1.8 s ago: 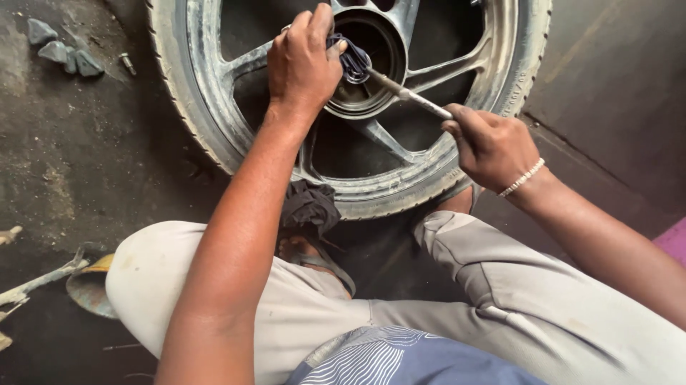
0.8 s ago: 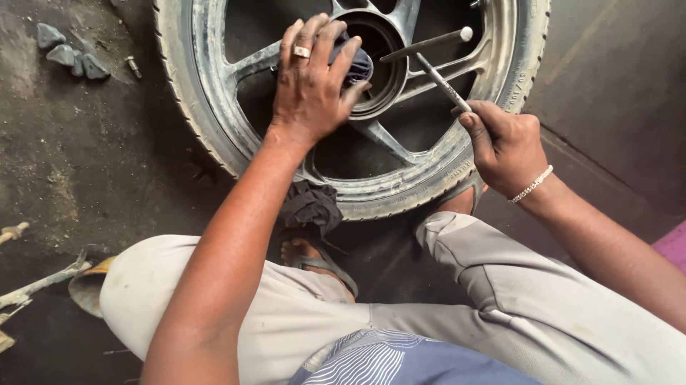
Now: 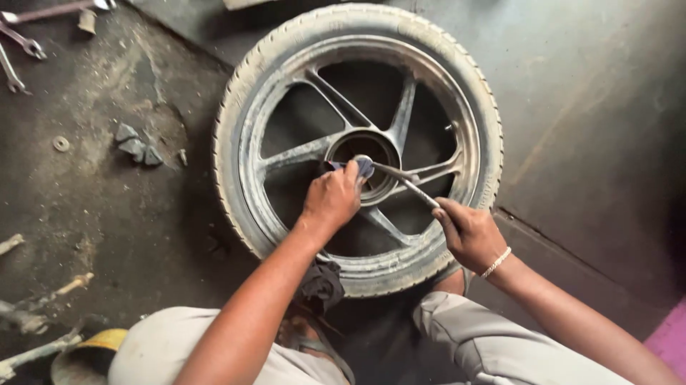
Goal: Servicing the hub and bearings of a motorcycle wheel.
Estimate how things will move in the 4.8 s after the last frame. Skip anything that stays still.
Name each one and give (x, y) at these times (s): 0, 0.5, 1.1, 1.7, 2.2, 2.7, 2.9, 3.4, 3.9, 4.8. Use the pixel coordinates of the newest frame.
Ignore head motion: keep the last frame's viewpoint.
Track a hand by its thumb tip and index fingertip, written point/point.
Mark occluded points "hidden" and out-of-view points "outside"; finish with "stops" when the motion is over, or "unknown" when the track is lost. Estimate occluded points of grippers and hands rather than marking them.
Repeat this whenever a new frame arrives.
metal T-handle wrench: (421, 195) (426, 179) (413, 196) (406, 193) (408, 193) (412, 199) (413, 201) (415, 199) (415, 200) (416, 190)
left hand: (362, 180)/(352, 173) (358, 183)/(348, 177) (355, 185)/(347, 161) (347, 191)/(343, 190) (346, 194)/(345, 192) (343, 193)/(344, 191) (343, 189)/(343, 190) (342, 185)/(341, 185) (336, 182)/(336, 181) (363, 202)/(357, 198)
right hand: (435, 214)/(434, 202) (438, 201)/(438, 193) (424, 211)/(423, 202) (421, 207)/(420, 194) (422, 209)/(421, 194) (425, 215)/(424, 200) (427, 216)/(426, 203) (428, 215)/(427, 202) (427, 215)/(426, 201) (425, 204)/(425, 194)

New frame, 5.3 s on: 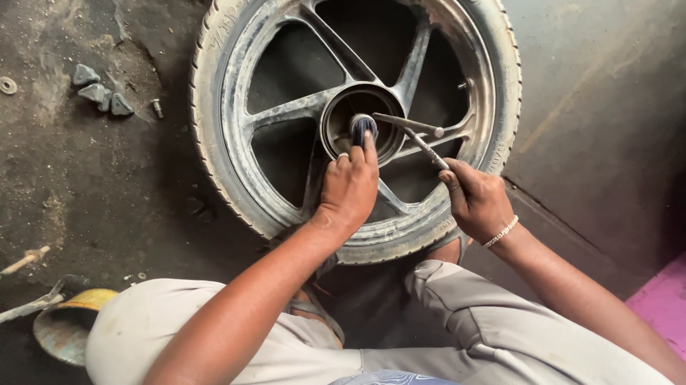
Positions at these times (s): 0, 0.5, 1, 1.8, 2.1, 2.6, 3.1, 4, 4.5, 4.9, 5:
metal T-handle wrench: (431, 153) (426, 156) (426, 155) (425, 146) (419, 155) (423, 157) (435, 162) (437, 169) (429, 152) (436, 170) (418, 158)
left hand: (363, 166)/(365, 128) (362, 171)/(366, 136) (364, 171)/(363, 137) (362, 177)/(360, 145) (363, 178)/(360, 147) (363, 179)/(359, 149) (361, 181)/(358, 156) (363, 176)/(357, 157) (363, 164)/(357, 154) (360, 176)/(365, 143) (362, 176)/(366, 146)
right hand: (443, 173)/(441, 162) (436, 173)/(437, 161) (435, 173)/(435, 161) (437, 165)/(436, 156) (430, 171)/(430, 159) (432, 171)/(431, 156) (441, 170)/(438, 157) (440, 172)/(436, 155) (440, 167)/(438, 155) (436, 172)/(434, 160) (428, 172)/(429, 159)

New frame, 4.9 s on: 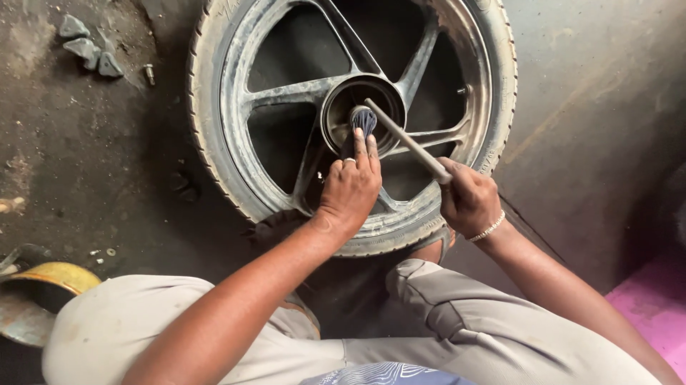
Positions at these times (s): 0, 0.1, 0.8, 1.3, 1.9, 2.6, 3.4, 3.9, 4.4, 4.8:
metal T-handle wrench: (437, 169) (421, 156) (419, 157) (417, 166) (411, 154) (402, 156) (400, 154) (441, 126) (414, 157) (419, 155)
left hand: (358, 168)/(368, 135) (360, 168)/(369, 138) (360, 169)/(368, 141) (363, 170)/(368, 141) (370, 174)/(374, 143) (392, 172)/(389, 143) (398, 166)/(377, 130) (362, 168)/(348, 121) (355, 171)/(356, 138) (355, 169)/(356, 137)
right hand: (437, 171)/(436, 159) (429, 170)/(431, 158) (430, 173)/(427, 156) (427, 175)/(423, 159) (423, 170)/(419, 156) (418, 170)/(414, 158) (417, 170)/(414, 159) (453, 151)/(446, 146) (431, 173)/(427, 158) (427, 168)/(427, 156)

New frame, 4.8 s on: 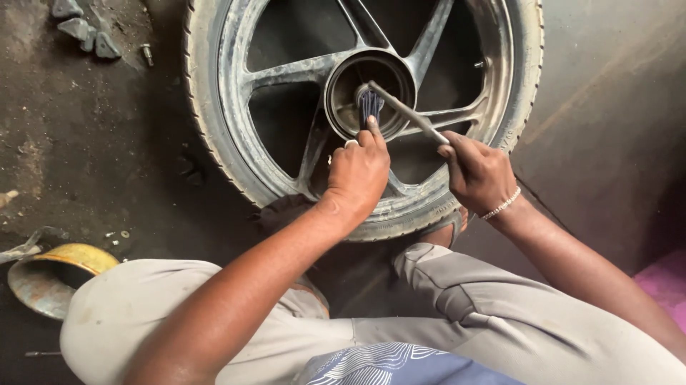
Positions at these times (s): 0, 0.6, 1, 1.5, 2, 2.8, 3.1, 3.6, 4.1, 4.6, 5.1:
metal T-handle wrench: (434, 134) (449, 143) (448, 145) (456, 152) (448, 150) (442, 144) (451, 152) (436, 148) (434, 149) (428, 146) (428, 147)
navy cloth with red patch: (369, 108) (371, 108) (373, 112) (375, 116) (371, 114) (345, 115) stops
left hand: (368, 151)/(368, 117) (367, 149)/(367, 121) (369, 144)/(369, 127) (368, 140)/(366, 138) (361, 140)/(362, 141) (343, 99)/(324, 101) (341, 97)/(326, 95) (338, 96)/(322, 98) (333, 97)/(321, 98) stops
right hand: (444, 147)/(443, 134) (454, 153)/(454, 141) (453, 161)/(452, 148) (454, 165)/(454, 151) (458, 163)/(458, 149) (452, 163)/(451, 154) (449, 165)/(449, 153) (441, 159)/(440, 147) (443, 161)/(441, 150) (439, 161)/(438, 150) (437, 163)/(437, 151)

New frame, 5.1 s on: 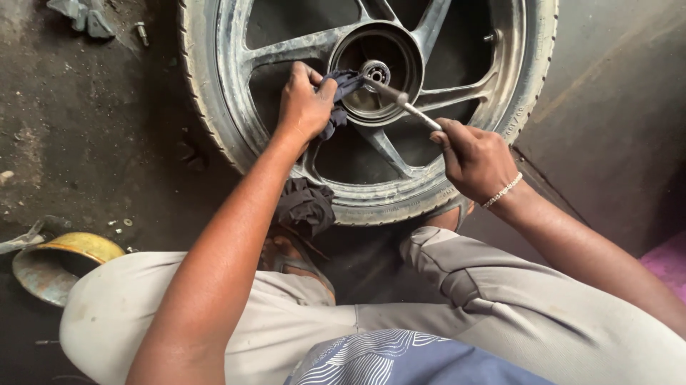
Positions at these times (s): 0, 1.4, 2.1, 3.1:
metal T-handle wrench: (426, 119) (437, 116) (615, 94) hidden
navy cloth with red patch: (338, 95) (332, 99) (115, 122) (115, 122)
left hand: (331, 78)/(314, 79) (322, 75)/(305, 77) (359, 102)/(362, 93) (351, 116)/(356, 105)
right hand: (436, 135)/(436, 122) (444, 129)/(445, 118) (599, 115)/(602, 114) (630, 27)/(614, 38)

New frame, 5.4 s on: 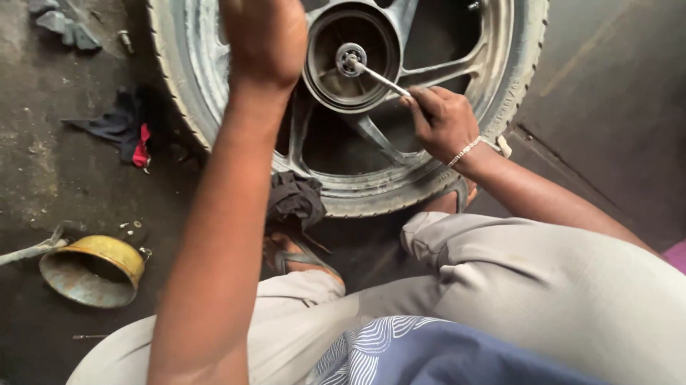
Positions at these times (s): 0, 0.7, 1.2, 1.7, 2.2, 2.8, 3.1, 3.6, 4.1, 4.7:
metal T-handle wrench: (392, 86) (523, 30) (612, 39) (591, 59) (586, 65) (573, 60) (565, 57) (549, 50) (429, 63) (409, 84)
right hand: (405, 101)/(406, 95) (517, 58)/(512, 68) (616, 46)/(586, 70) (612, 54)/(585, 76) (602, 70)/(577, 82) (595, 75)/(576, 86) (600, 72)/(570, 97) (564, 53)/(545, 70) (448, 82)/(448, 86) (419, 99)/(427, 89)

